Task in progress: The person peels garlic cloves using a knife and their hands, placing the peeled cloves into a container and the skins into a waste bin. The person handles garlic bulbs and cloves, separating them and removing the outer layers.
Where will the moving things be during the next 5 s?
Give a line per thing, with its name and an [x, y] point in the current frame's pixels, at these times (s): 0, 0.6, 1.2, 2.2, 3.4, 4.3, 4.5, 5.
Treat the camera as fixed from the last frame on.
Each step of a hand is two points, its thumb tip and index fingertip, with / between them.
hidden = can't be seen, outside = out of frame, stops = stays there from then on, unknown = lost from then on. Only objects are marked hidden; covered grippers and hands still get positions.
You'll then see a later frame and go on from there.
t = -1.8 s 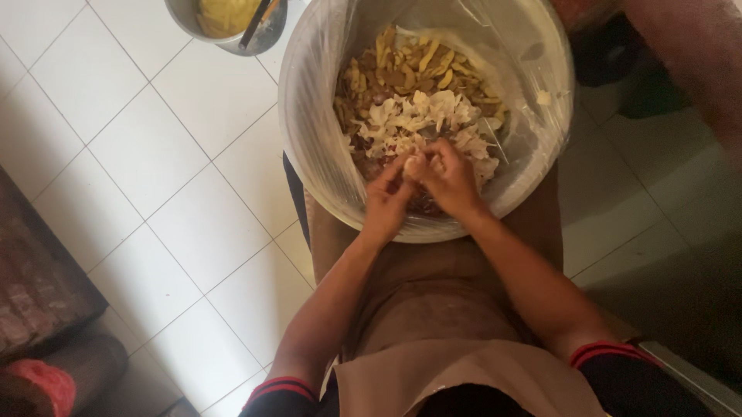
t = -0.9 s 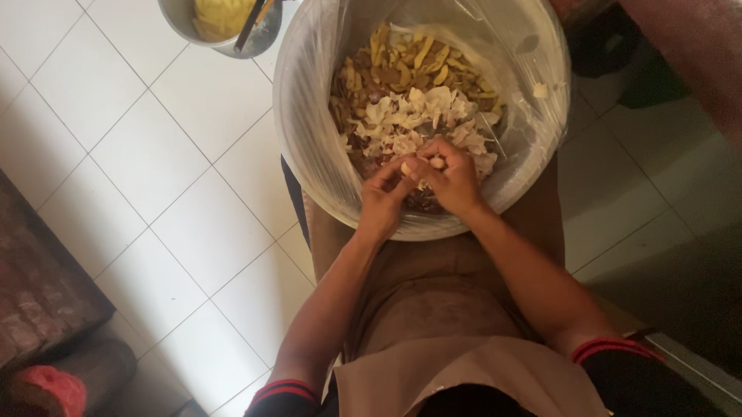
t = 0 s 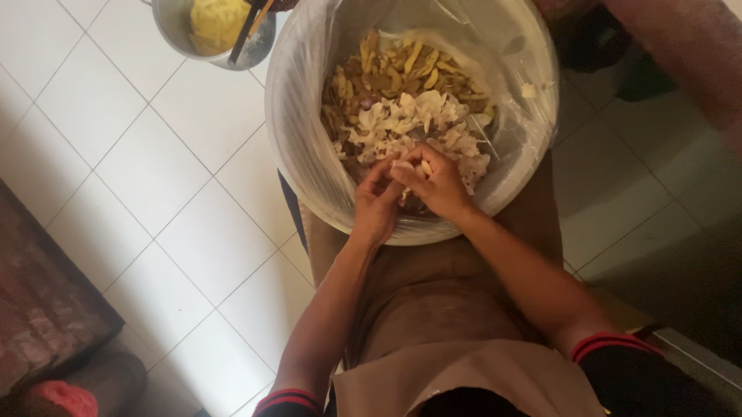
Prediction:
cluster of garlic cloves: [410, 168] [416, 165] [420, 174] [438, 183] hidden hidden hidden hidden
slender garlic clove: hidden hidden hidden hidden hidden outside outside [680, 53]
left hand: [399, 178]/[398, 159] [406, 177]/[402, 159] [415, 186]/[411, 167] [423, 199]/[421, 197] [394, 192]/[380, 183] [590, 98]/[634, 68] [710, 51]/outside [665, 65]/[673, 50]
right hand: [397, 167]/[404, 167] [408, 158]/[409, 165] [421, 164]/[415, 165] [427, 179]/[430, 182] outside outside outside [706, 286]/[691, 273]

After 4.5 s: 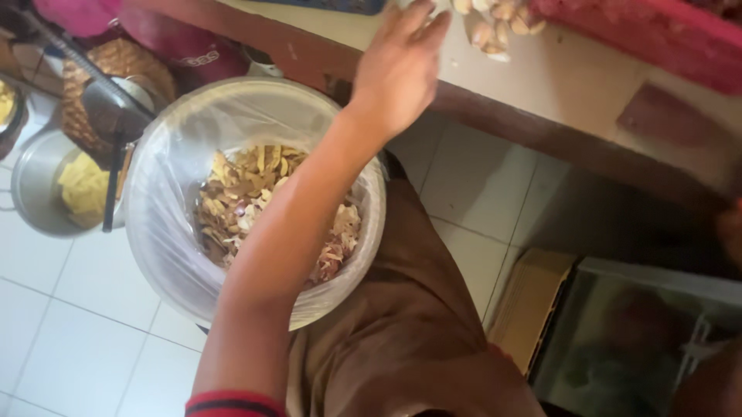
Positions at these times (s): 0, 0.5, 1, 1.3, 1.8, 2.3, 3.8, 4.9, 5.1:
cleaver with orange handle: hidden [587, 192] [305, 242] [306, 249] [288, 280] [316, 229] [310, 252] [304, 257] [304, 255]
slender garlic clove: [424, 45] [397, 74] [288, 273] [289, 278] [297, 263] [289, 274] stops
left hand: [424, 57]/[438, 21] [395, 85]/[392, 73] [286, 279]/[285, 265] [286, 282]/[285, 268] [292, 270]/[298, 259] [286, 281]/[287, 263] [289, 284]/[286, 266] [298, 283]/[283, 270] [299, 283]/[284, 270]
right hand: [646, 208]/[642, 214] [519, 237]/[514, 226] [342, 252]/[360, 298] [342, 262]/[370, 304] [323, 300]/[310, 267] [347, 260]/[374, 291] [346, 278]/[360, 306] [338, 271]/[367, 306] [337, 271]/[367, 306]

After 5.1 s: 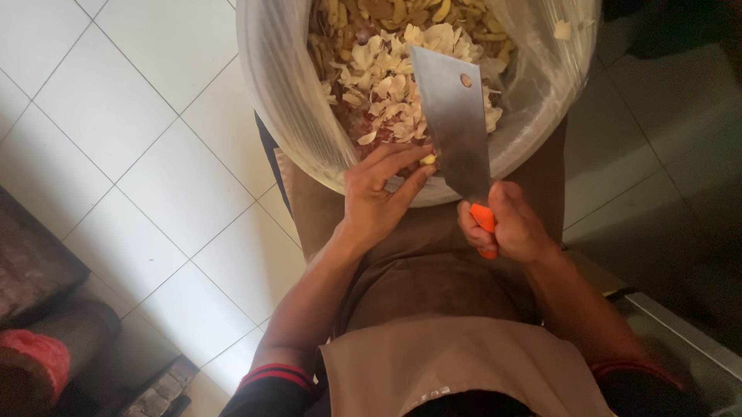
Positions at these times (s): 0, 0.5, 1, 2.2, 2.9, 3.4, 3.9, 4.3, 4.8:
cleaver with orange handle: [458, 144] [457, 140] [474, 134] [483, 122] [453, 149] [447, 148] [482, 135] [474, 131] [436, 196]
left hand: [429, 170]/[427, 147] [429, 169]/[425, 146] [415, 163]/[424, 142] [433, 165]/[433, 150] [418, 156]/[425, 143] [417, 153]/[426, 142] [410, 159]/[423, 139] [436, 164]/[446, 126] outside
right hand: [503, 182]/[486, 235] [502, 184]/[479, 232] [515, 185]/[481, 231] [519, 166]/[486, 227] [503, 194]/[466, 226] [489, 201]/[461, 222] [530, 186]/[492, 231] [506, 172]/[484, 225] [455, 185]/[454, 234]

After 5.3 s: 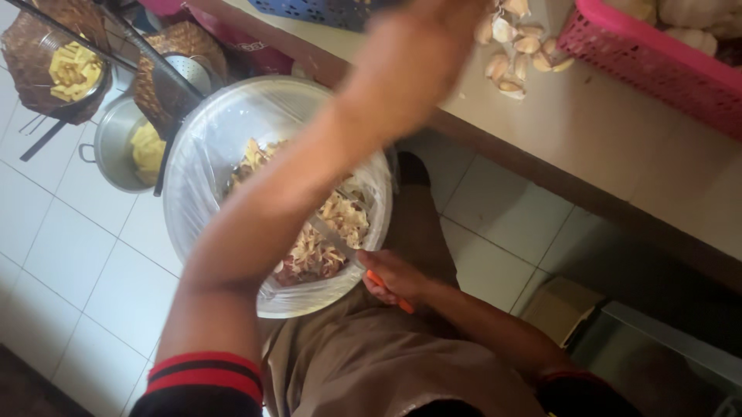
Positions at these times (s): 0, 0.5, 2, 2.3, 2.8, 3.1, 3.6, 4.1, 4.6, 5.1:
cleaver with orange handle: [341, 246] [360, 244] [287, 260] [305, 198] [295, 231] [297, 229] [306, 196] [290, 237] [289, 234] [287, 229]
right hand: [362, 250]/[384, 287] [390, 257]/[408, 295] [314, 276]/[305, 242] [340, 233]/[363, 255] [326, 243]/[343, 276] [329, 242]/[349, 273] [338, 231]/[366, 255] [323, 253]/[336, 277] [321, 250]/[341, 282] [320, 243]/[350, 277]

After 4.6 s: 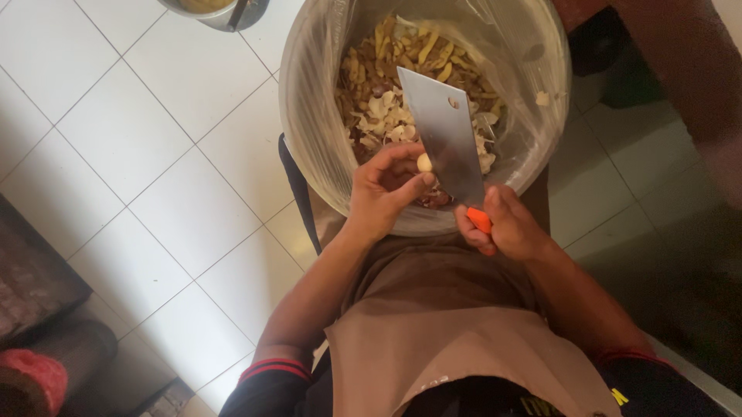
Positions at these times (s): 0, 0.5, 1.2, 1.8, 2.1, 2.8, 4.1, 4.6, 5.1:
cleaver with orange handle: [449, 151] [443, 144] [446, 150] [436, 145] [437, 151] [456, 139] [445, 186] [462, 199] [470, 193]
left hand: [427, 179]/[424, 150] [426, 178]/[421, 150] [420, 183]/[420, 156] [417, 174]/[419, 155] [413, 173]/[415, 157] [413, 183]/[417, 158] unknown
right hand: [497, 185]/[469, 225] [491, 177]/[478, 225] [491, 178]/[472, 222] [483, 181]/[482, 222] [489, 181]/[453, 190] [501, 173]/[495, 220] [469, 202]/[465, 243] [476, 205]/[461, 230] [485, 203]/[480, 242]

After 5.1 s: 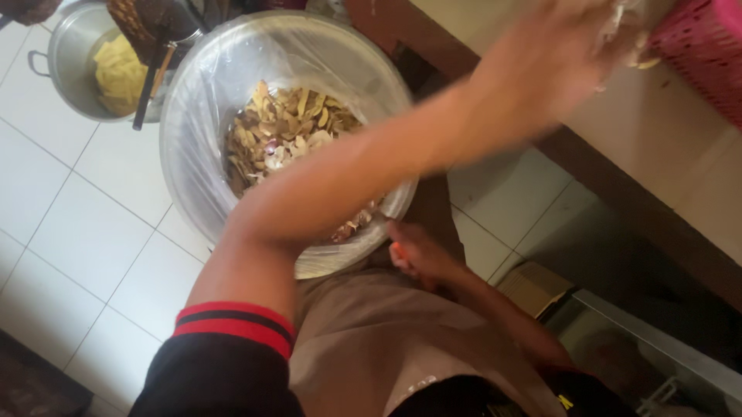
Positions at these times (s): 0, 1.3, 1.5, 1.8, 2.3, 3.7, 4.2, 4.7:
cleaver with orange handle: [379, 217] [303, 263] [304, 258] [305, 257] [349, 168] [336, 196] [341, 172] [296, 249]
plump garlic clove: hidden [324, 210] [322, 211] [323, 209] [326, 216] [317, 210] [321, 222] [304, 221]
left hand: [568, 89]/[626, 50] [310, 209]/[321, 197] [308, 210]/[317, 203] [298, 215]/[309, 207] [313, 223]/[322, 200] [310, 220]/[313, 194] [316, 235]/[320, 204] [294, 249]/[305, 217]
right hand: [393, 224]/[403, 259] [335, 288]/[321, 212] [338, 286]/[322, 211] [334, 282]/[320, 216] [381, 210]/[364, 208] [371, 218]/[387, 260] [378, 201]/[386, 233] [329, 279]/[321, 211]

